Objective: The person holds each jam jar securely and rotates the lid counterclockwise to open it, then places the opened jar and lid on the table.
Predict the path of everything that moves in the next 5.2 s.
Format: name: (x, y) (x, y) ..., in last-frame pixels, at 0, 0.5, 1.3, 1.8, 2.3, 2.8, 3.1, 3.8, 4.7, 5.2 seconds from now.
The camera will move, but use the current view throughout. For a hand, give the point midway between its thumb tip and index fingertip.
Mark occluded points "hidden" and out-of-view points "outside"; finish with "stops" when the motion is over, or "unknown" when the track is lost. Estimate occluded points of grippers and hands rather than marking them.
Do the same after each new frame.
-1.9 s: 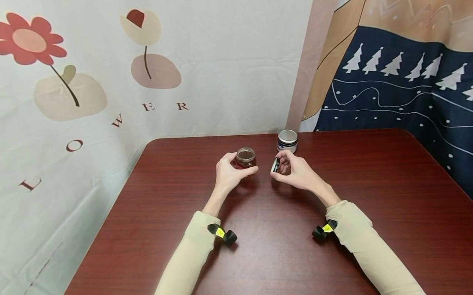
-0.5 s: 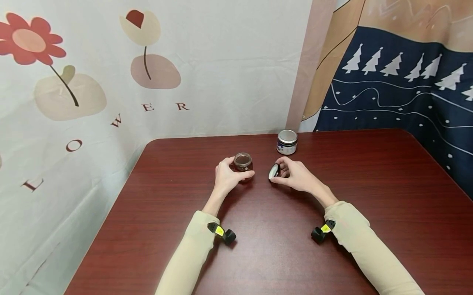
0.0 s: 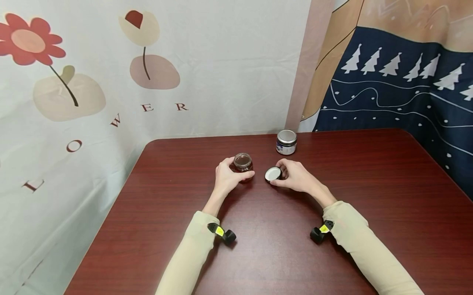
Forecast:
left hand: (242, 166) (242, 166) (242, 166) (241, 165) (238, 158) (236, 153) (236, 149) (242, 142) (257, 138) (268, 137)
right hand: (268, 176) (267, 178) (267, 174) (267, 174) (269, 167) (273, 159) (275, 155) (281, 147) (284, 140) (285, 137)

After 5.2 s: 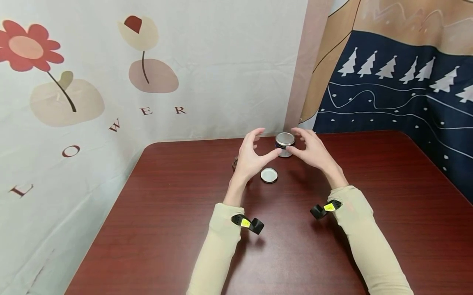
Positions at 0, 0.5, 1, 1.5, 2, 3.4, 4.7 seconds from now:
wide dark jam jar with white and blue label: (285, 148) (285, 148) (285, 148) (285, 148) (284, 149) (285, 156) (284, 159)
silver metal lid: (285, 138) (285, 138) (285, 138) (285, 138) (285, 140) (285, 147) (285, 152)
left hand: (266, 139) (275, 142) (276, 145) (275, 147) (274, 149) (276, 155) (279, 157)
right hand: (283, 139) (284, 138) (283, 139) (279, 141) (281, 143) (279, 148) (278, 153)

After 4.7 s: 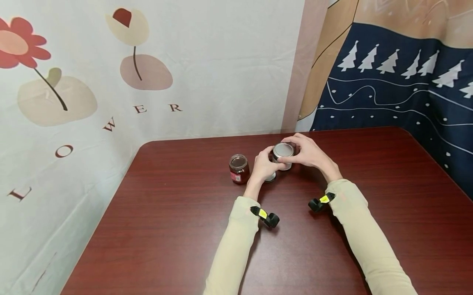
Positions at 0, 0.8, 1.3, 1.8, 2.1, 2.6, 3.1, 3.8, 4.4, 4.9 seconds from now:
wide dark jam jar with white and blue label: (282, 158) (284, 154) (283, 150) (283, 151) (283, 151) (281, 153) (276, 158) (273, 166) (269, 172) (265, 179)
silver metal lid: (283, 150) (285, 145) (286, 141) (286, 141) (286, 142) (283, 144) (279, 150) (275, 158) (271, 167) (267, 174)
left hand: (277, 155) (281, 149) (281, 146) (282, 146) (282, 147) (280, 150) (276, 156) (272, 165) (267, 173) (263, 179)
right hand: (276, 151) (277, 146) (276, 143) (277, 143) (276, 144) (274, 147) (271, 153) (267, 161) (263, 171) (259, 177)

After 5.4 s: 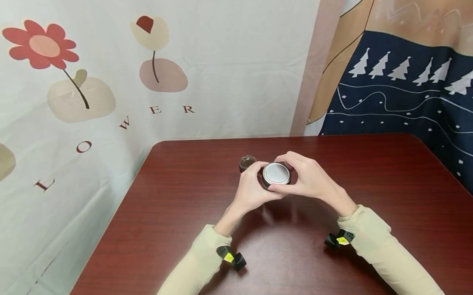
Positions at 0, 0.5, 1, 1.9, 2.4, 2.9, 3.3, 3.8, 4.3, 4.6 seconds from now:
wide dark jam jar with white and blue label: (274, 179) (274, 179) (275, 182) (275, 185) (272, 177) (272, 177) (272, 178) (273, 181) (275, 186) (275, 188)
left hand: (272, 180) (272, 180) (274, 185) (273, 188) (271, 179) (270, 177) (271, 179) (273, 185) (273, 190) (274, 192)

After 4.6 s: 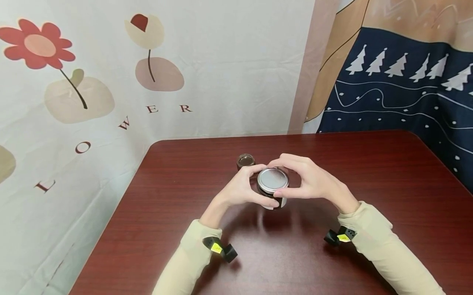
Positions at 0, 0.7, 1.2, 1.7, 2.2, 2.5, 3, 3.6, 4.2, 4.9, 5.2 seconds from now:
wide dark jam jar with white and blue label: (272, 187) (269, 176) (268, 175) (268, 177) (269, 178) (269, 180) (270, 182) (268, 182) (264, 184) stops
silver metal lid: (273, 180) (272, 169) (274, 170) (273, 173) (274, 175) (275, 177) (276, 178) (277, 174) (278, 170) stops
left hand: (271, 190) (267, 178) (264, 177) (265, 179) (265, 181) (267, 183) (269, 187) (269, 187) (264, 186) (262, 185) (259, 184)
right hand: (265, 182) (265, 172) (265, 174) (266, 176) (266, 178) (266, 180) (267, 182) (269, 177) (270, 174) stops

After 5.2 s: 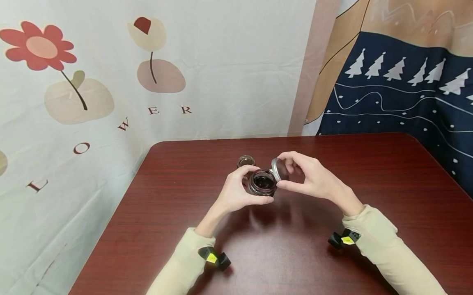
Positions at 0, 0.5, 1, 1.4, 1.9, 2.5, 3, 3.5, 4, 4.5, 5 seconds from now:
wide dark jam jar with white and blue label: (262, 184) (263, 185) (261, 187) (257, 189) (251, 191) (251, 193) (249, 194) stops
silver metal lid: (279, 170) (281, 174) (284, 178) (283, 180) (281, 184) (282, 192) (280, 197) (279, 199) (280, 198) (278, 199) (275, 201)
left hand: (260, 186) (262, 187) (259, 188) (255, 189) (249, 191) (248, 192) (247, 192) (246, 194) stops
right hand: (273, 174) (275, 178) (277, 181) (277, 184) (275, 186) (276, 193) (273, 198) (272, 199) (274, 199) (273, 201) (272, 203)

